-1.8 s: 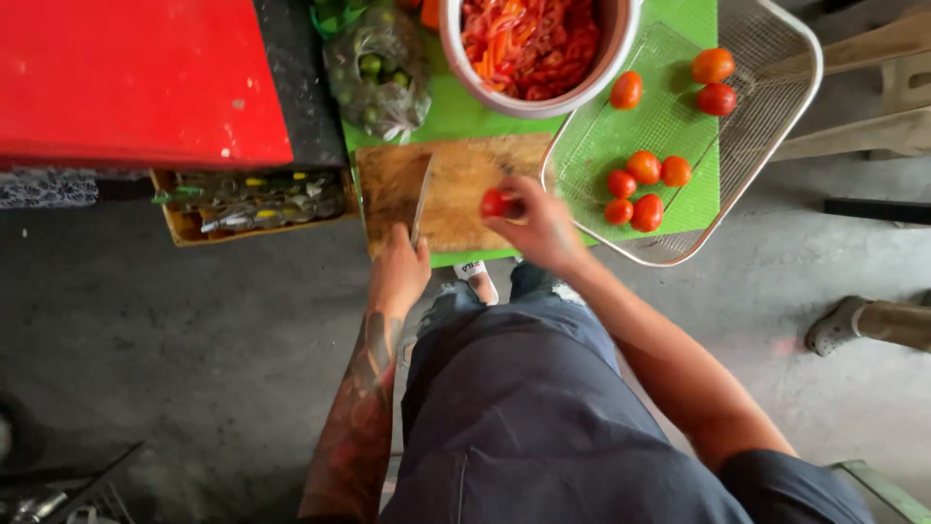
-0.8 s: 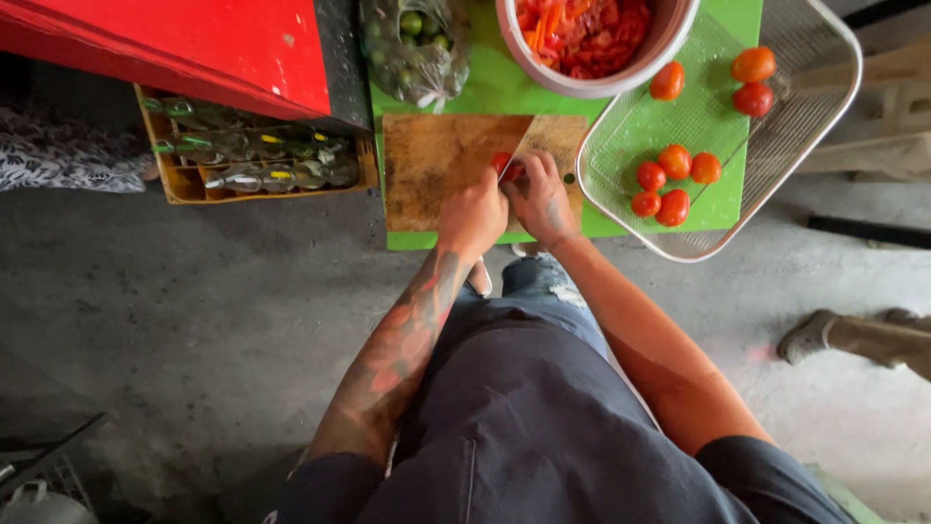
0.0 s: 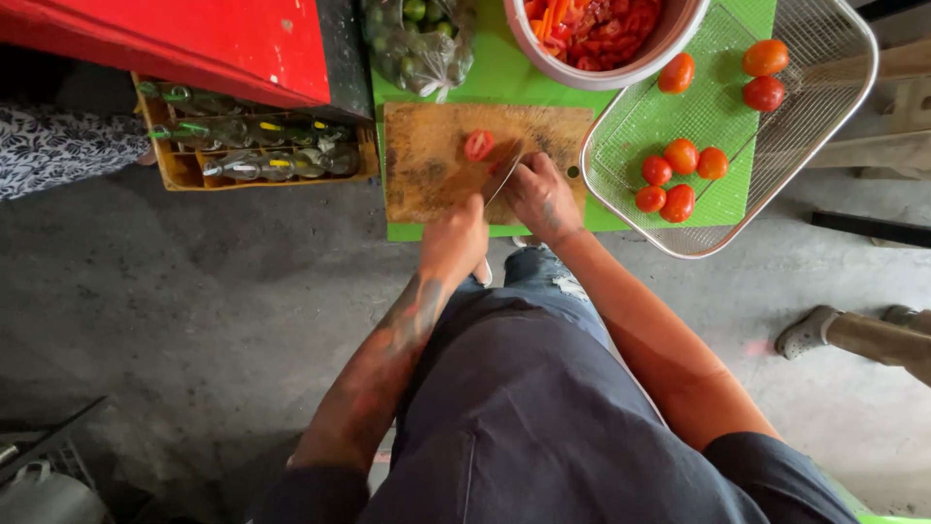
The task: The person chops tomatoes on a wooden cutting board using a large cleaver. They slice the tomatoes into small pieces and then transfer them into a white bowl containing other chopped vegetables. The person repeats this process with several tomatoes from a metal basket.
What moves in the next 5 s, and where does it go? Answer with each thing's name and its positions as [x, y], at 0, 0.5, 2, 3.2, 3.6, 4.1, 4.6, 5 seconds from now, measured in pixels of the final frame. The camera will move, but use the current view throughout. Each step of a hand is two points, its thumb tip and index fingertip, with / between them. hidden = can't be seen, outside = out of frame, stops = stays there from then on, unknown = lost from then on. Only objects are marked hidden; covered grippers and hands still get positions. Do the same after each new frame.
steel cleaver: [502, 178] [508, 174] [527, 165] [494, 182] [491, 191] [499, 157] [510, 154] [522, 145]
red tomato: [482, 148] [489, 156] [507, 147] [419, 158] [445, 153] [444, 150] [452, 142] [467, 133]
left hand: [477, 230]/[470, 216] [480, 226]/[474, 217] [497, 208]/[494, 198] [478, 221]/[472, 217] [468, 233]/[461, 222] [469, 216]/[466, 201] [487, 206]/[482, 192] [494, 196]/[491, 180]
right hand: [502, 188]/[512, 178] [508, 186]/[512, 179] [522, 185]/[521, 179] [515, 182]/[533, 162] [506, 179]/[512, 163] stops

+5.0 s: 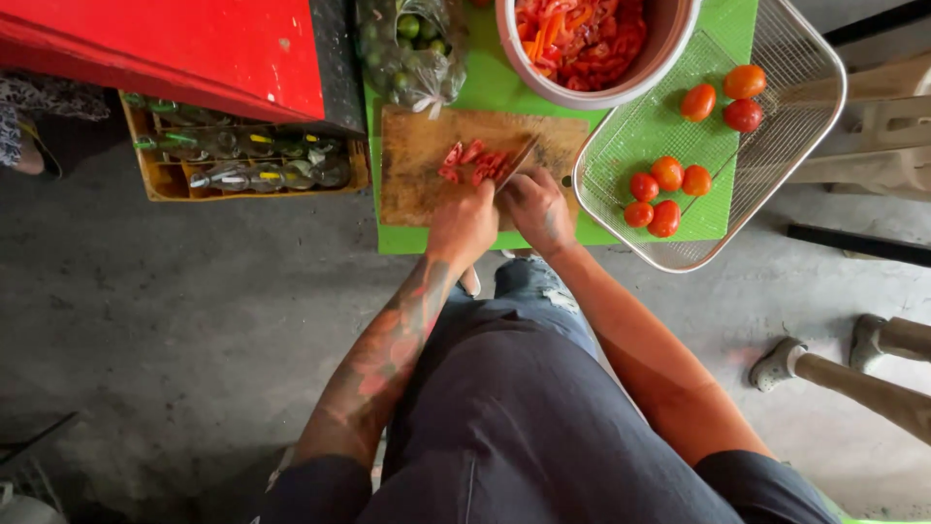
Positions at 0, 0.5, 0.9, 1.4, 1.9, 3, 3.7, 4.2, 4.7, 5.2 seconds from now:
steel cleaver: [515, 163] [507, 166] [467, 153] [385, 199] [353, 233] outside [388, 233] [437, 201] [436, 189] [467, 204]
wooden cutting board: [482, 169] [482, 169] [479, 171] [468, 185] [462, 214] [811, 112] [451, 233] [461, 201] [463, 192] [463, 192]
red tomato: [474, 163] [470, 169] [458, 208] [458, 208] [458, 208] hidden hidden hidden hidden hidden
orange-red tomato: [666, 173] [666, 173] [666, 173] [666, 173] [666, 173] [666, 173] [666, 173] [667, 173] [544, 185] [488, 188]
left hand: [487, 212]/[485, 197] [490, 199]/[484, 194] [455, 196]/[450, 191] [383, 246]/[368, 237] [346, 286]/[333, 268] [540, 56]/[529, 30] [393, 285]/[370, 270] [439, 265]/[416, 234] [436, 236]/[419, 228] [458, 246]/[444, 247]
right hand: [502, 194]/[506, 180] [507, 194]/[509, 185] [522, 217]/[541, 193] [536, 237]/[562, 240] [521, 273]/[527, 240] [826, 221]/[883, 186] [535, 250]/[536, 233] [670, 193]/[676, 155] [540, 210]/[557, 168] [482, 202]/[493, 177]

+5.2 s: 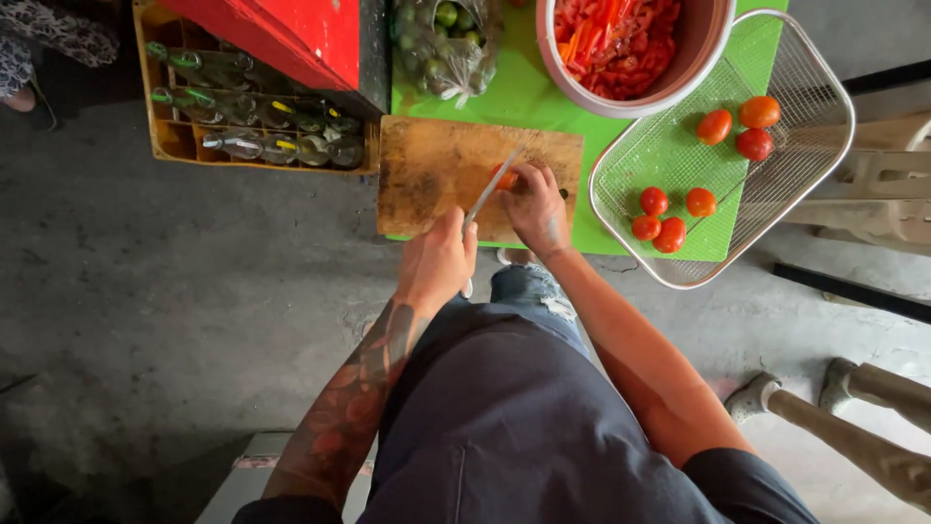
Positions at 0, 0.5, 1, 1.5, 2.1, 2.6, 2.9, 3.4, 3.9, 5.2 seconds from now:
steel cleaver: [490, 188] [513, 166] [495, 203] [509, 189] [521, 178] [521, 183] [522, 186] [520, 192] [434, 207] [515, 187]
orange-red tomato: [506, 179] [505, 171] [495, 163] [498, 160] [500, 160] [507, 160] [509, 160] [510, 165] [478, 166] [501, 164]
left hand: [476, 229]/[461, 228] [490, 214]/[485, 203] [467, 256]/[460, 241] [474, 236]/[473, 226] [487, 229]/[485, 218] [486, 229]/[485, 215] [487, 234]/[486, 216] [492, 229]/[490, 215] [425, 248]/[416, 245] [481, 237]/[481, 225]
right hand: [500, 192]/[515, 168] [503, 190]/[512, 170] [509, 203]/[516, 190] [504, 203]/[513, 191] [507, 203]/[516, 188] [520, 205]/[520, 201] [517, 203]/[522, 193] [518, 197]/[523, 193] [484, 164]/[460, 135] [510, 199]/[522, 189]

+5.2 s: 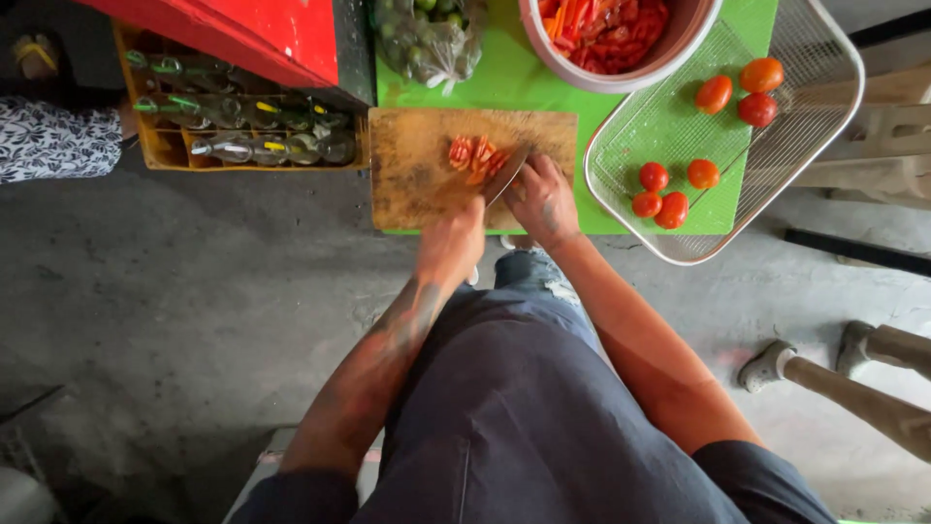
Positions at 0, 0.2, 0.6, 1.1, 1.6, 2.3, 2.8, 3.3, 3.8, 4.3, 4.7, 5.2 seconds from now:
steel cleaver: [505, 175] [505, 177] [510, 183] [512, 177] [405, 183] [366, 189] [820, 38] outside [370, 182] [407, 193] [435, 172] [465, 155]
wooden cutting board: [473, 169] [473, 169] [473, 169] [473, 169] [470, 169] [489, 230] [796, 47] [859, 104] [474, 216] [460, 183] [471, 164] [471, 157]
orange-red tomato: [477, 157] [482, 160] [501, 167] [514, 174] [547, 204] [547, 204] [547, 204] hidden hidden hidden hidden hidden
oval red tomato: [713, 95] [713, 95] [713, 95] [713, 95] [713, 95] [713, 95] [713, 95] [713, 95] [713, 95] [713, 95] [713, 95] [685, 103]
left hand: [474, 228]/[473, 216] [477, 226]/[475, 215] [482, 231]/[480, 219] [486, 222]/[482, 211] [393, 221]/[382, 204] [361, 233]/[362, 229] [732, 77]/[724, 57] outside [376, 219]/[356, 208] [416, 254]/[382, 220] [437, 235]/[410, 195] [457, 197]/[442, 198]
right hand: [501, 187]/[513, 176] [502, 187]/[513, 175] [510, 192]/[516, 178] [514, 185]/[520, 178] [534, 214]/[568, 187] [582, 273]/[588, 229] [841, 130]/[911, 81] [905, 215]/outside [568, 242]/[574, 215] [589, 232]/[597, 200] [726, 131]/[754, 92] [675, 114]/[698, 84]

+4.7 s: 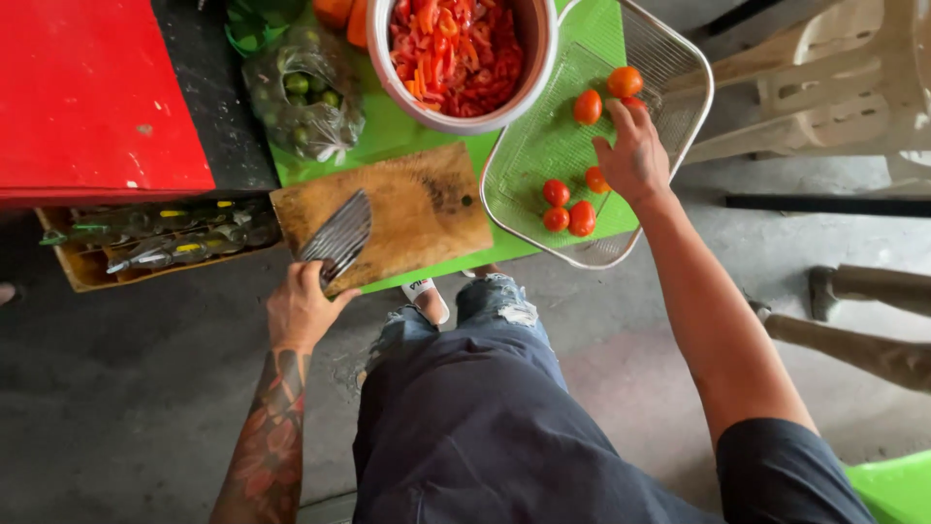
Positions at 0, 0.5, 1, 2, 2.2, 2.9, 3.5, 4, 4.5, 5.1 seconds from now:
steel cleaver: [337, 237] [358, 217] [360, 223] [388, 209] [364, 233] [396, 200] [406, 216] [409, 209] [395, 210] [356, 247]
oval red tomato: [588, 108] [553, 123] [403, 198] [398, 194] [400, 198] [386, 191] [389, 196] [396, 192] [395, 200] [393, 183]
left hand: [355, 294]/[316, 265] [359, 257]/[347, 261] [360, 268]/[352, 269] [388, 260]/[377, 252] [360, 278]/[351, 276] [384, 250]/[377, 244] [393, 265]/[387, 256] [397, 259]/[390, 247] [389, 251]/[382, 243] [358, 293]/[350, 290]
right hand: [595, 141]/[607, 103] [539, 139]/[548, 110] [394, 216]/[396, 184] [417, 215]/[417, 191] [413, 222]/[415, 190] [408, 220]/[409, 201] [413, 223]/[423, 210] [417, 221]/[419, 209] [418, 219]/[419, 205] [384, 183]/[385, 168]

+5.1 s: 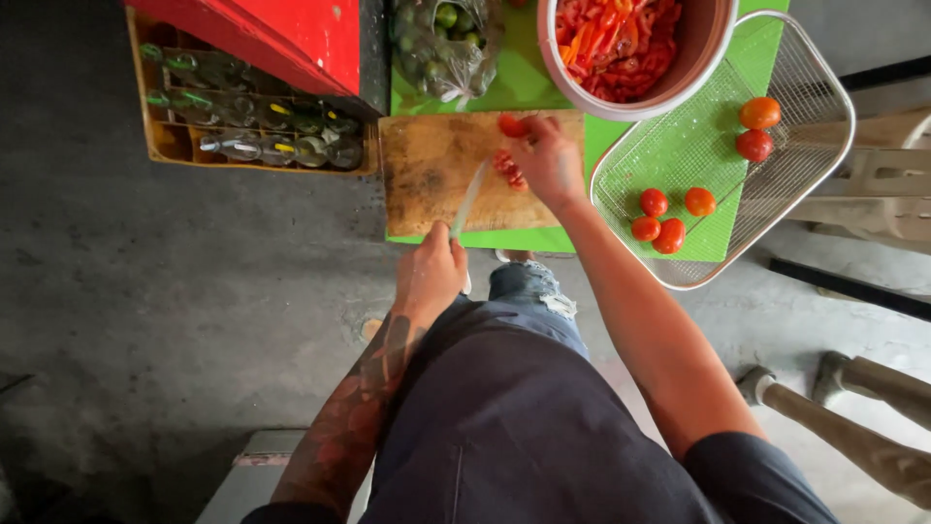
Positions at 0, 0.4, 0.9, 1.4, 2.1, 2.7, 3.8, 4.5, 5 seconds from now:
steel cleaver: [468, 201] [482, 188] [502, 194] [517, 170] [528, 175] [444, 189] [452, 187] [363, 189] [404, 166]
wooden cutting board: [482, 172] [482, 172] [482, 172] [482, 172] [482, 172] [482, 172] [482, 172] [455, 209] [542, 223]
oval red tomato: [511, 148] [512, 158] [491, 159] [491, 155] [497, 158] [478, 153] [485, 148] [470, 204] [470, 204]
left hand: [457, 246]/[449, 241] [470, 233]/[461, 226] [478, 237]/[474, 225] [490, 220]/[485, 209] [504, 220]/[500, 207] [436, 233]/[426, 225] [444, 234]/[435, 225] [356, 230]/[351, 224] [387, 223]/[379, 219]
right hand: [511, 145]/[516, 131] [535, 179]/[536, 167] [509, 197]/[513, 186] [509, 199]/[514, 192] [522, 203]/[520, 198] [471, 169]/[475, 160] [481, 181]/[487, 165] [529, 229]/[559, 218] [642, 283]/[636, 238]

